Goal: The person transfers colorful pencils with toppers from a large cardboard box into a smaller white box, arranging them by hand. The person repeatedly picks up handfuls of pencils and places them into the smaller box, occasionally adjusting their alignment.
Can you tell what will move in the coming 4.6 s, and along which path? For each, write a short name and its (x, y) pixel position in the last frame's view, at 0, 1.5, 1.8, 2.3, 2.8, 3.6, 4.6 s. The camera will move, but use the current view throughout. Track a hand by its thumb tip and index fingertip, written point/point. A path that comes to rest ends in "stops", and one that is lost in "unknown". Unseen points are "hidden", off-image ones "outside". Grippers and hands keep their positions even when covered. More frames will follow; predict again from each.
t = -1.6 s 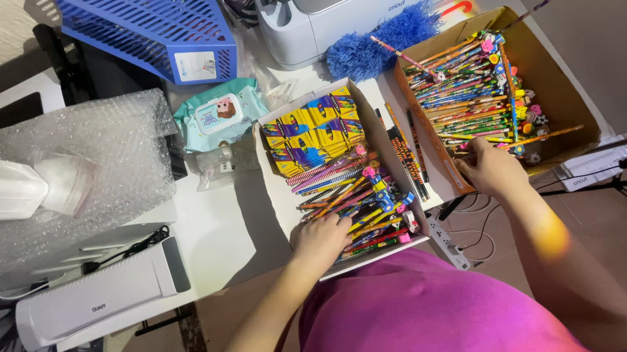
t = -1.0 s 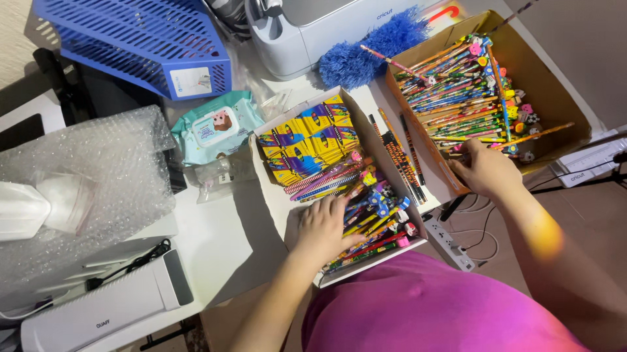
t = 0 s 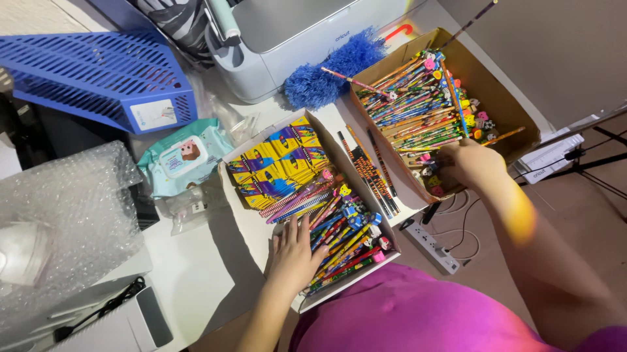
orange pencil with blue topper: (493, 141) (366, 206) (342, 210) (345, 224) (345, 231) (340, 229) (344, 236)
purple pencil with white flower topper: hidden (381, 207) (369, 213) (364, 221) (366, 218) (374, 216) (384, 215)
left hand: (327, 245)/(304, 214) (342, 235)/(350, 230) (321, 244)/(328, 240) (320, 250)/(321, 241) (318, 261)/(319, 251) stops
right hand: (446, 173)/(440, 158) (395, 177)/(387, 170) (378, 190)/(372, 182) (378, 183)/(362, 191) (376, 185)/(365, 188) (371, 199)/(360, 198) (378, 205)/(367, 205)

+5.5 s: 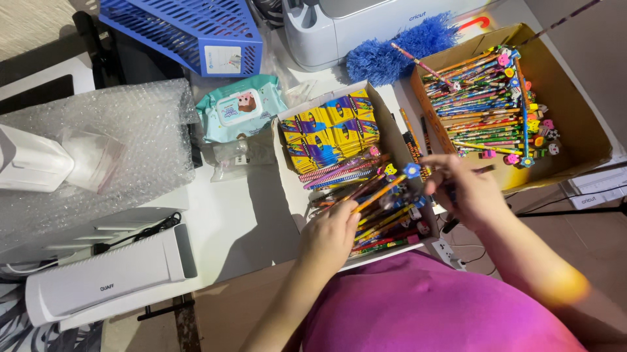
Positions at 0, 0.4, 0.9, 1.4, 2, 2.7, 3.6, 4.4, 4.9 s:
orange pencil with blue topper: (378, 195) (370, 210) hidden hidden hidden hidden hidden hidden hidden
purple pencil with white flower topper: (443, 182) (501, 159) (367, 198) (313, 210) (376, 225) hidden hidden hidden hidden
left hand: (358, 217)/(355, 207) (348, 226)/(349, 211) (357, 188)/(376, 192) (313, 203)/(323, 197) (370, 239)/(370, 220) (344, 220)/(351, 218) (352, 216)/(349, 204) (351, 213)/(352, 205) (395, 172)/(407, 179)
right hand: (452, 154)/(422, 162) (586, 132)/(500, 152) (392, 232)/(379, 215) (416, 216)/(415, 208) (433, 197)/(433, 189) (528, 153)/(521, 151) (495, 153)/(491, 152) (485, 137)/(486, 127) (482, 117)/(481, 109)

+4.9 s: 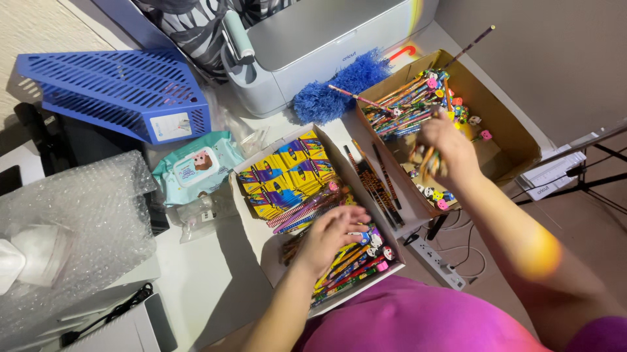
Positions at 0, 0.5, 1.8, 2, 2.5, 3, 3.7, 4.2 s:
bunch of pencils with animal toppers: (429, 152) (367, 229) (302, 231) (276, 237) (284, 239) (313, 238) (280, 231) (299, 234)
pink pencil with yellow-orange topper: hidden hidden (362, 233) (368, 259) (338, 286) (338, 286) (338, 286) hidden
left hand: (346, 210)/(362, 212) (363, 203)/(359, 210) (311, 234)/(315, 225) (289, 236)/(289, 226) (297, 248)/(299, 237) (324, 252)/(325, 229) (295, 239)/(294, 229) (311, 243)/(309, 229)
right hand: (416, 145)/(412, 138) (349, 249)/(344, 245) (405, 229)/(405, 214) (405, 239)/(400, 223) (368, 246)/(362, 234) (351, 236)/(349, 221) (357, 258)/(365, 246) (335, 267)/(341, 252)

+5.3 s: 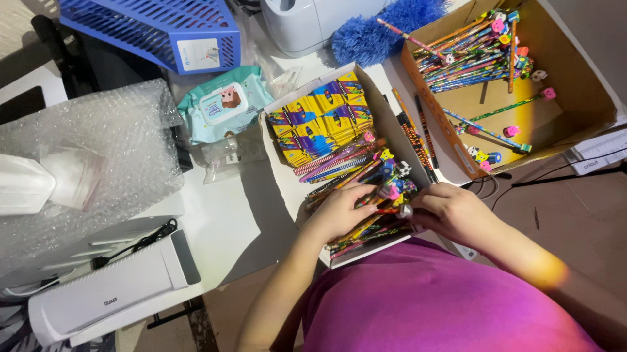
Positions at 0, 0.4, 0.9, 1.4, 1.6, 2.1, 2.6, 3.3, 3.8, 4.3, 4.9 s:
bunch of pencils with animal toppers: (370, 198) (362, 185) (362, 182) (365, 179) (357, 181) (360, 185) (365, 182) (372, 187) (366, 191) stops
left hand: (378, 207)/(378, 188) (366, 189)/(366, 168) (366, 185)/(364, 166) (364, 186)/(365, 179) (360, 184)/(354, 174) (360, 191)/(359, 176) (366, 194)/(372, 164) (359, 197)/(372, 151) (365, 234)/(351, 166) (369, 240)/(339, 170) (377, 215)/(345, 174)
right hand: (410, 218)/(409, 206) (394, 229)/(395, 202) (380, 244)/(384, 232) (376, 242)/(379, 232) (371, 240)/(376, 233) (386, 218)/(385, 213) (386, 224)/(384, 208) (410, 207)/(409, 180) (393, 240)/(388, 177) (422, 210)/(415, 171) (411, 241)/(396, 207)

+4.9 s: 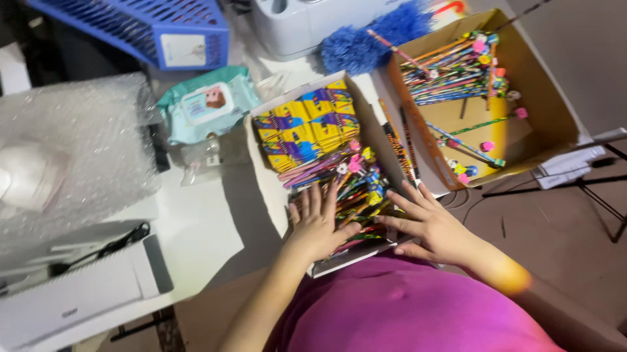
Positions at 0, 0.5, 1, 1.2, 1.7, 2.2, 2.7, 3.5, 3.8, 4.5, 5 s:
bunch of pencils with animal toppers: (351, 200) (354, 192) (344, 193) (343, 179) (343, 179) (343, 178) (344, 177) (336, 174) stops
left hand: (363, 225)/(331, 182) (343, 221)/(334, 157) (335, 213)/(331, 182) (323, 199)/(332, 160) (318, 188)/(335, 153) (331, 211)/(330, 148) (330, 199)/(343, 149) (319, 183)/(313, 187) (336, 180)/(324, 164) (349, 192)/(322, 170) (321, 201)/(308, 182)
right hand: (394, 252)/(381, 217) (449, 168)/(444, 157) (421, 177)/(417, 172) (403, 176)/(399, 167) (377, 204)/(383, 187) (372, 222)/(371, 208) (369, 245)/(363, 214) (473, 103)/(482, 95) (476, 93)/(476, 89) (524, 115)/(512, 111) (453, 139)/(447, 131)

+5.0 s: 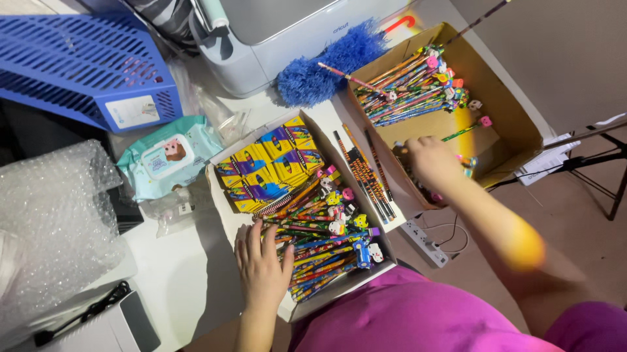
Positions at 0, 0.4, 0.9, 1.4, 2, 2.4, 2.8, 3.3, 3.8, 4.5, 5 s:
bunch of mostly blue and green pencils with toppers: (411, 107) (411, 107) (413, 109) (418, 112) (430, 121) (421, 95) (473, 82) (370, 168) (343, 189) (320, 250) (331, 256)
left hand: (289, 246)/(274, 228) (275, 245)/(269, 232) (275, 245)/(269, 232) (276, 244)/(269, 232) (275, 245)/(269, 233) (274, 243)/(271, 232) (306, 191)/(314, 176) (295, 204)/(322, 175) (272, 227)/(305, 216) (219, 271)/(204, 252) (296, 261)/(294, 236)
right hand: (419, 159)/(413, 151) (442, 145)/(433, 140) (387, 147)/(393, 139) (409, 132)/(419, 134) (397, 119)/(391, 105) (414, 101)/(426, 76) (506, 44)/(499, 37) (374, 137)/(368, 139) (344, 144)/(335, 149) (296, 254)/(286, 247) (341, 253)/(333, 230)

